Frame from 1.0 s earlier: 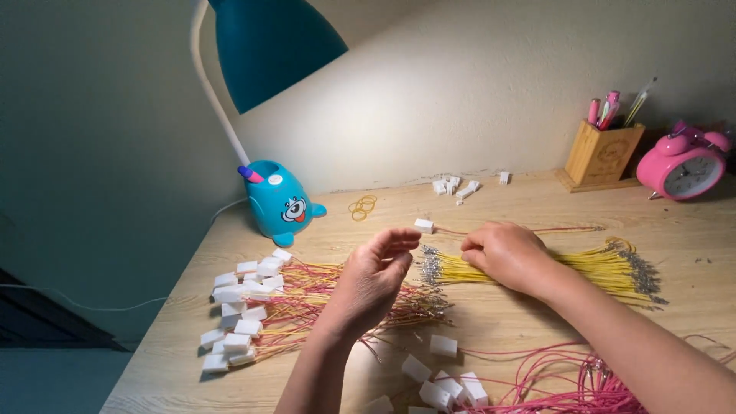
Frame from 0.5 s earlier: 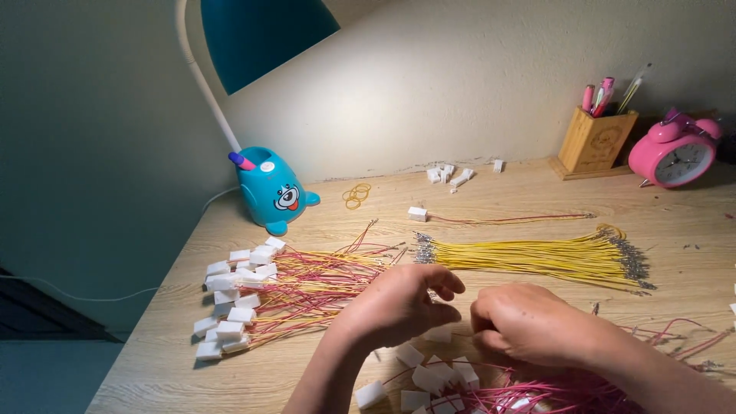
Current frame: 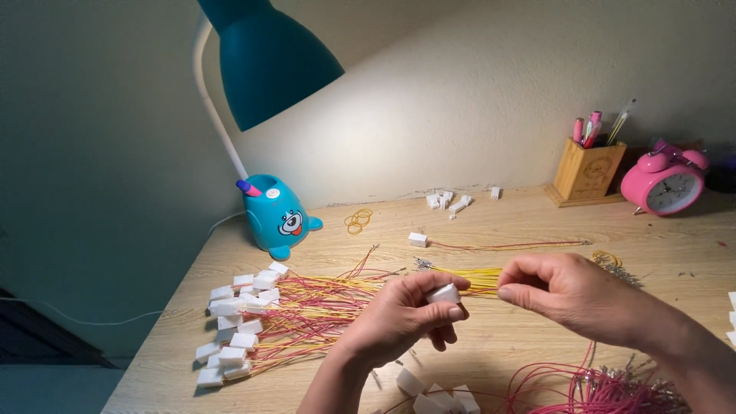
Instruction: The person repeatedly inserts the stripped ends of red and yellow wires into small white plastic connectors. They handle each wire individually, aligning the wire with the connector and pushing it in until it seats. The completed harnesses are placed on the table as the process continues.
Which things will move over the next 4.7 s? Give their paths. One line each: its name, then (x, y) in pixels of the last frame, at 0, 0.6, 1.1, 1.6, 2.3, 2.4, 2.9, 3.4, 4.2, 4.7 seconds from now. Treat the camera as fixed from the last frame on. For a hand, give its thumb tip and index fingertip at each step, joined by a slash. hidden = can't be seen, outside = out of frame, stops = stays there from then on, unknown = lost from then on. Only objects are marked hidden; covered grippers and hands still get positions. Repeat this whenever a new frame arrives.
white connector with red wire: (444, 296) (429, 277) (432, 280) (436, 302) (441, 295) (442, 295) (443, 289) (444, 285) (454, 289) (452, 284)
single yellow wire: hidden hidden hidden hidden (533, 245) (547, 229) (551, 276) (538, 285) (540, 298) (538, 294)
left hand: (461, 312)/(468, 290) (439, 291)/(440, 261) (436, 288)/(435, 265) (440, 307)/(440, 292) (432, 289)/(439, 283) (433, 290)/(441, 284) (436, 293)/(440, 277) (437, 291)/(440, 272) (447, 296)/(448, 279) (445, 290)/(446, 273)
right hand: (500, 292)/(508, 305) (558, 243)/(553, 243) (562, 276)/(558, 277) (444, 269)/(447, 274) (461, 220)/(461, 230) (474, 202)/(473, 206) (492, 272)/(496, 284) (491, 284)/(496, 288) (476, 290)/(482, 292) (473, 288)/(477, 294)

